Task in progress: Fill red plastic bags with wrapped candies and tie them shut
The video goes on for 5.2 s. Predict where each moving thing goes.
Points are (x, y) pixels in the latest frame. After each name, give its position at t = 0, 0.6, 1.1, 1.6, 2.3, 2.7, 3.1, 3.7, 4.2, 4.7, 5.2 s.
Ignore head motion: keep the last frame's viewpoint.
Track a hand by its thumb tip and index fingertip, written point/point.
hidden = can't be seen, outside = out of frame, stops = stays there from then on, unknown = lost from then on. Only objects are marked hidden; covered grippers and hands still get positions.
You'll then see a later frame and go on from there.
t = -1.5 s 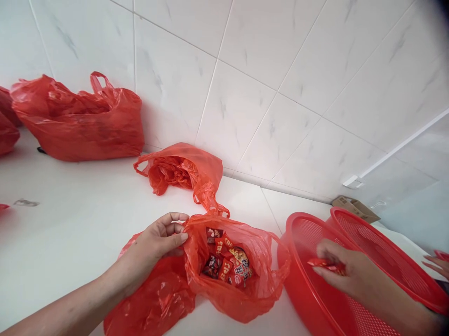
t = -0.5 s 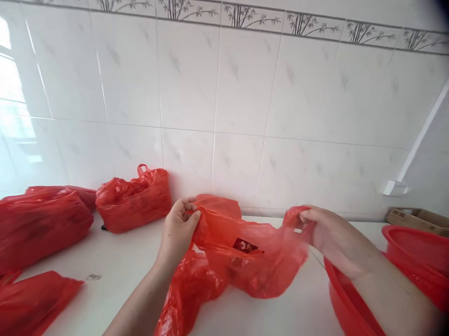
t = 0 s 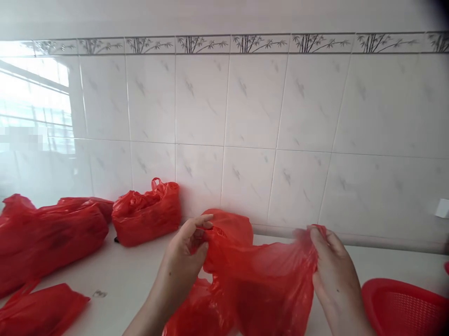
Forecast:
red plastic bag of candies: (263, 285) (273, 289) (286, 296) (312, 304) (300, 300) (291, 303) (290, 306) (283, 319) (285, 330) (264, 316) (79, 302)
left hand: (206, 244)/(211, 219) (237, 235)/(250, 213) (252, 249)/(248, 234) (278, 237)/(275, 219) (264, 253)/(260, 258) (259, 250)/(253, 260) (250, 264)/(255, 268) outside/(256, 332) outside/(260, 271) (232, 299)/(240, 296) (99, 294)/(94, 265)
right hand: (313, 229)/(310, 232) (278, 240)/(270, 246) (266, 245)/(255, 247) unknown

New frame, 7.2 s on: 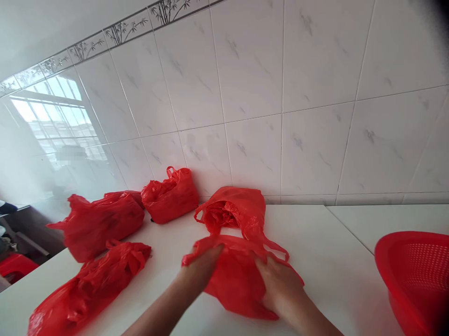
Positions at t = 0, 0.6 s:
red plastic bag: (237, 277) (251, 286)
right hand: (272, 296)/(254, 261) (261, 287)/(249, 276)

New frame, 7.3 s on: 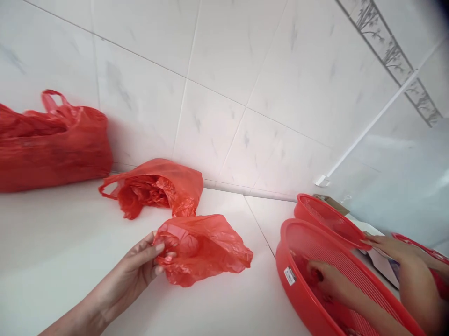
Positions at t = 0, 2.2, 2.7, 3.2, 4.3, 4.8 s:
handful of small wrapped candies: hidden hidden hidden (290, 229) (214, 240) (214, 240)

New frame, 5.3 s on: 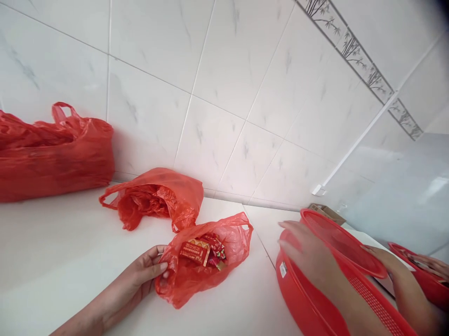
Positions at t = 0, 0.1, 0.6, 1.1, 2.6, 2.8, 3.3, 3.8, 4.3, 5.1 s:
red plastic bag: (203, 258) (203, 256) (210, 232) (216, 229) (193, 269) (195, 270) (193, 275) (190, 288) (191, 292) (191, 287)
left hand: (171, 262)/(173, 258) (172, 264)/(174, 257) (165, 189)/(159, 171) (190, 161)/(183, 140) (182, 232)/(184, 239) (185, 241)/(187, 230) (174, 234)/(184, 236) unknown
right hand: (276, 239)/(271, 224) (263, 238)/(261, 217) (278, 201)/(273, 207) (289, 200)/(287, 197) (235, 212)/(212, 222) (225, 214)/(208, 224) (205, 232)/(203, 241) (186, 242)/(186, 245) (192, 248)/(185, 235) (188, 255)/(188, 233)

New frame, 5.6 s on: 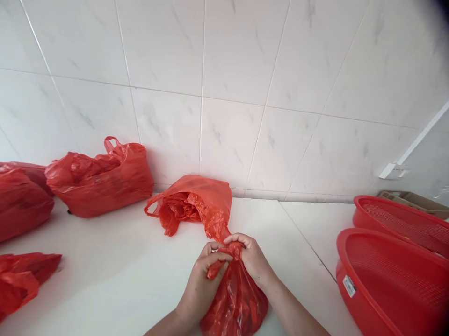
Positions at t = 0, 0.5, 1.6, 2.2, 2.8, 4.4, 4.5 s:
red plastic bag: (235, 297) (249, 285) (84, 320) (37, 303) stops
red plastic bag: hidden hidden hidden hidden hidden (235, 285) (243, 279)
left hand: (229, 263)/(237, 260) (247, 322)/(262, 321) (71, 326)/(79, 320) (184, 234)/(188, 219) (183, 213)/(190, 210) (183, 209)/(180, 201) (185, 209)/(180, 201)
right hand: (233, 250)/(225, 245) (250, 231)/(247, 229) unknown

